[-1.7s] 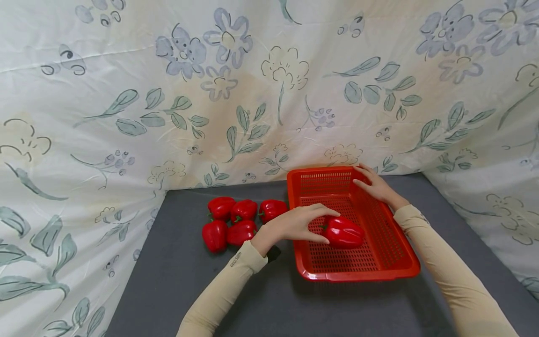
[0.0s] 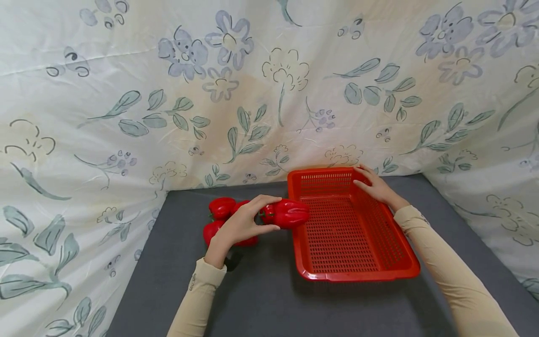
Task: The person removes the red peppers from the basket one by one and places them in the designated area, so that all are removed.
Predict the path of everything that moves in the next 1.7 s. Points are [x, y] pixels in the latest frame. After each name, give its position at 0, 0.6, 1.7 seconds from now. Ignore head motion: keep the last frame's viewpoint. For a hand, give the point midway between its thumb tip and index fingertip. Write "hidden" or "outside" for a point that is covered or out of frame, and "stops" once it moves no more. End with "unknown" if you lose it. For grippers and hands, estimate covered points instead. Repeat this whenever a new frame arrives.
red bell pepper: [288, 214] [273, 218] [277, 231]
left hand: [280, 216] [265, 221] [270, 232]

